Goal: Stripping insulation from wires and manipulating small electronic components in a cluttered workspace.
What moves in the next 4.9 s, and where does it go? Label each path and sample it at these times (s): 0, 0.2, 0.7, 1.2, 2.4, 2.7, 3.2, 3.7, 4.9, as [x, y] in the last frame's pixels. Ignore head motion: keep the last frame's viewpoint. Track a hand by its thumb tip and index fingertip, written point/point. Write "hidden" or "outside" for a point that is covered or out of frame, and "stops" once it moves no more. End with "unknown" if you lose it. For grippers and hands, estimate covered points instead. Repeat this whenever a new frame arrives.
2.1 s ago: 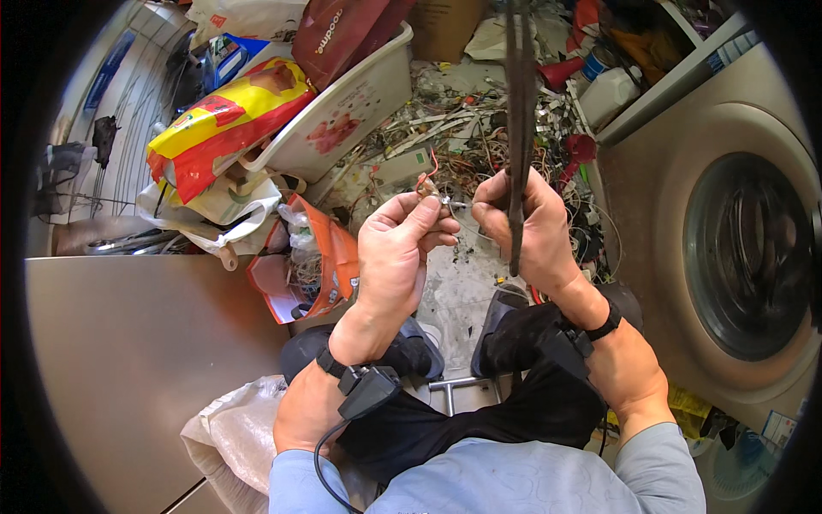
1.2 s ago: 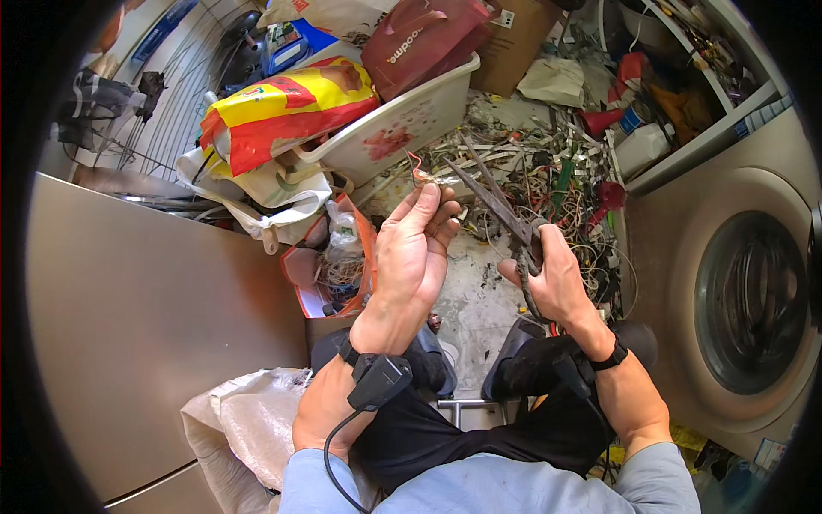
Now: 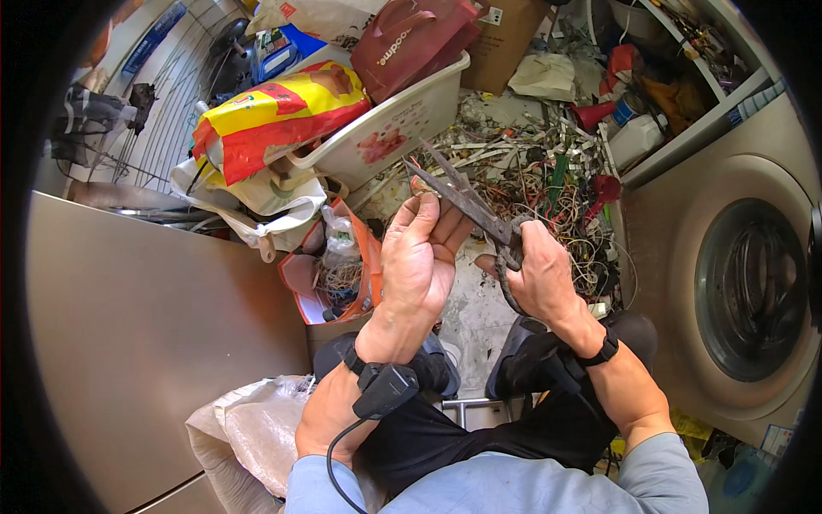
large dark metal scissors: [491, 225] [506, 227] [518, 217] [510, 228] [510, 232] [509, 232] [505, 237] [510, 233] [585, 181]
small electronic component with wires: [425, 190] [435, 193] [467, 208] [451, 196] [455, 204] [473, 213] [466, 210] [464, 203] [522, 234]
left hand: [426, 194]/[435, 193] [426, 196]/[439, 193] [451, 210]/[467, 216] [440, 206]/[451, 200] [449, 212]/[461, 206] [462, 220]/[477, 220] [465, 221]/[476, 214] [462, 211]/[472, 209] [514, 234]/[517, 223]
right hand: [486, 257]/[518, 237] [490, 257]/[514, 249] [500, 252]/[520, 238] [507, 261]/[543, 226] [507, 257]/[544, 240] [521, 253]/[540, 236] [499, 273]/[528, 246] [507, 264]/[531, 254] [541, 232]/[544, 214]

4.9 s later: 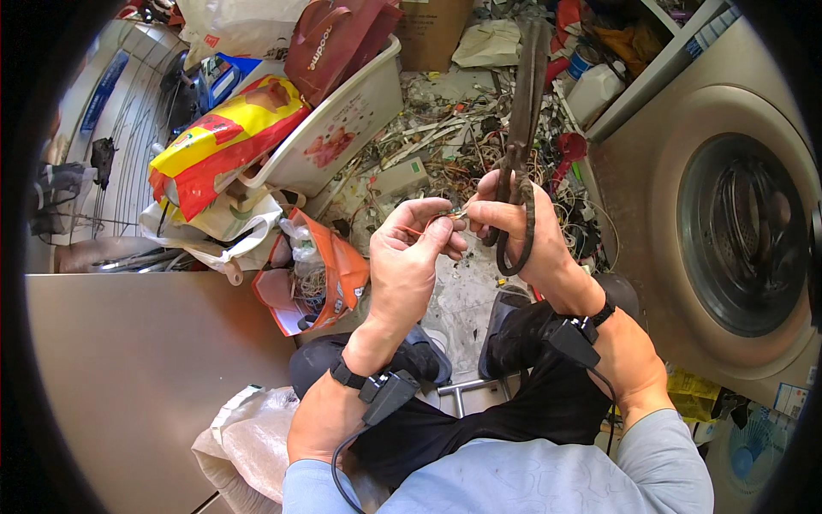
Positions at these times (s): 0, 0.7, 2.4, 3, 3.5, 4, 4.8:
large dark metal scissors: [518, 144] [469, 198] [481, 177] [513, 166] [520, 161] [508, 173] [525, 161]
small electronic component with wires: [456, 215] [398, 200] [458, 235] [472, 239] [467, 231] stops
left hand: [446, 217]/[450, 204] [394, 198]/[395, 187] [452, 233]/[452, 225] [463, 237]/[467, 228] [449, 227]/[462, 224] [456, 237]/[463, 222] [451, 234]/[452, 227]
right hand: [475, 209]/[480, 189] [466, 232]/[494, 197] [469, 239]/[472, 225] [486, 236]/[484, 233] [481, 230]/[484, 222] [470, 235]/[468, 221] [486, 221]/[490, 215]

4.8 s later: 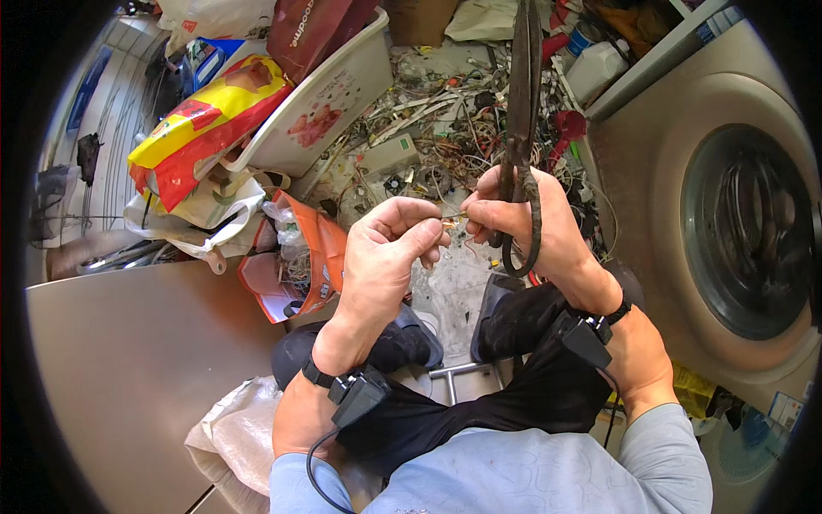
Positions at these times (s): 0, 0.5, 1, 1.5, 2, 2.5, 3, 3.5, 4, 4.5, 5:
large dark metal scissors: [519, 139] [525, 144] [516, 138] [470, 170] [525, 141] [485, 149] [511, 137] [527, 130] [538, 126] [564, 127] [527, 131]
small electronic component with wires: [451, 220] [454, 218] [454, 216] [453, 222] [461, 215] [457, 223] [464, 225] [474, 226] [477, 223] [476, 212] [446, 220]
left hand: [436, 219]/[438, 211] [447, 222]/[450, 221] [437, 216]/[440, 212] [445, 223]/[447, 225] [448, 219]/[452, 218] [452, 230]/[451, 224] [434, 255]/[467, 236] [447, 248]/[469, 233] [453, 262]/[476, 244] [445, 230]/[453, 230] [436, 219]/[447, 224]
right hand: [474, 205]/[480, 198] [473, 206]/[477, 195] [474, 204]/[474, 198] [459, 227]/[464, 207] [478, 195]/[482, 186] [464, 205]/[468, 197] [476, 197]/[483, 192] [484, 197]/[494, 187] [489, 191]/[500, 180] [492, 180]/[509, 166] [463, 207]/[479, 192]

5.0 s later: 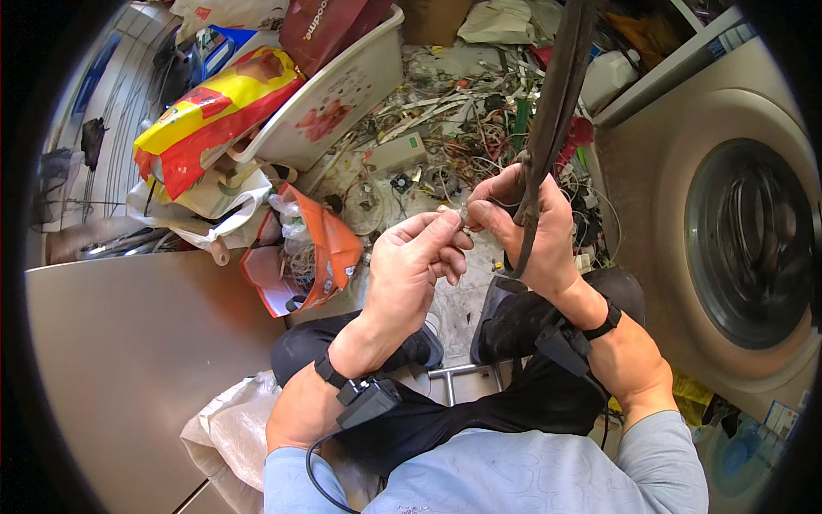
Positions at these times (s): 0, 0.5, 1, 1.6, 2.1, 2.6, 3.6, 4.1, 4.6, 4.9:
large dark metal scissors: [545, 135] [516, 143] [525, 141] [511, 147] [522, 143] [528, 146] [570, 162] [598, 172] [561, 154] [543, 155]
small electronic component with wires: [460, 220] [448, 229] [463, 227] [465, 227] [461, 228] [463, 226] [466, 226] [490, 229] [477, 232] [465, 234]
left hand: [450, 218]/[460, 224] [445, 232]/[448, 229] [456, 243]/[460, 241] [449, 233]/[458, 235] [447, 234]/[454, 235] [448, 235]/[454, 238] [480, 233]/[479, 238] [483, 234]/[485, 247] [467, 248]/[471, 233] [463, 257]/[469, 239]
right hand: [477, 207]/[494, 193] [472, 208]/[486, 196] [480, 198]/[495, 186] [479, 202]/[487, 193] [481, 210]/[486, 198] [482, 210]/[487, 198] [496, 221]/[505, 193] [507, 225]/[515, 212] [490, 232]/[503, 205] [481, 232]/[492, 206]

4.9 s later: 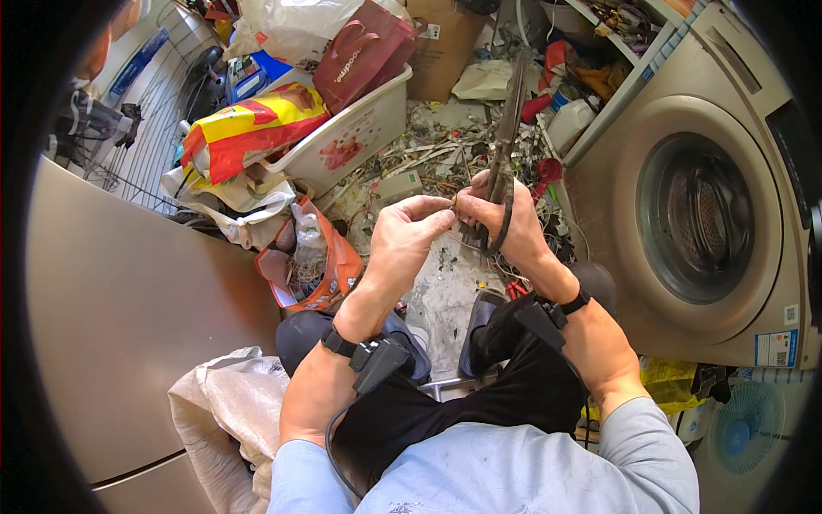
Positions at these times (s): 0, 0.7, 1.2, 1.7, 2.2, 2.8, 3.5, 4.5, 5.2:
large dark metal scissors: [502, 152] [471, 205] [463, 204] [461, 206] [464, 207] [469, 196] [466, 194] stops
small electronic component with wires: [455, 203] [367, 188] [410, 204] [408, 206] [409, 197] [413, 190] [385, 188] [413, 189] [413, 200]
left hand: [454, 214]/[457, 208] [356, 179]/[359, 174] [405, 203]/[411, 194] [406, 201]/[411, 188] [407, 200]/[410, 187] [401, 190]/[405, 180] [369, 176]/[373, 172] [396, 180]/[401, 175] [402, 187]/[399, 179]
right hand: [465, 200]/[472, 189] [472, 237]/[492, 203] [461, 233]/[489, 203] [460, 234]/[486, 205] [461, 230]/[492, 214] [460, 222]/[477, 200] [457, 218]/[485, 200] [456, 214]/[483, 198] [471, 206]/[489, 190]

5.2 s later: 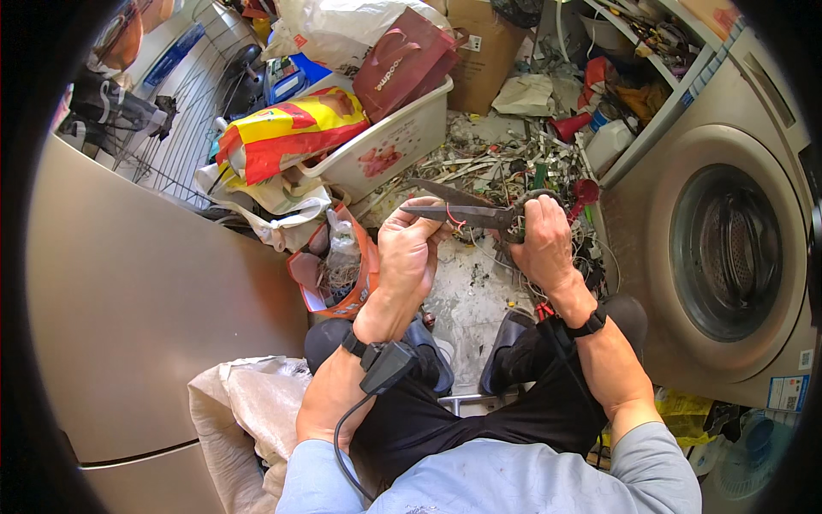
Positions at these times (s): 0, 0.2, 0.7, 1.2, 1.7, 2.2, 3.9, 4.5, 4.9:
large dark metal scissors: [498, 217] [499, 218] [507, 210] [533, 187] [536, 190] [544, 192] [532, 189] stops
small electronic component with wires: [451, 221] [453, 219] [445, 211] [491, 239] [493, 242] [494, 244] [489, 241] stops
left hand: [440, 207]/[438, 199] [439, 208]/[437, 201] [439, 207]/[438, 205] [483, 233]/[486, 233] [485, 236]/[488, 236] [474, 227]/[480, 226] [479, 236]/[485, 242] [473, 236]/[485, 243] [481, 239]/[487, 245]
right hand: [507, 229]/[527, 215] [510, 230]/[531, 217] [492, 236]/[508, 224] [499, 228]/[498, 223] [502, 231]/[501, 227] [506, 229]/[506, 221] [499, 231]/[501, 224] [496, 237]/[500, 226] [502, 226]/[499, 227]

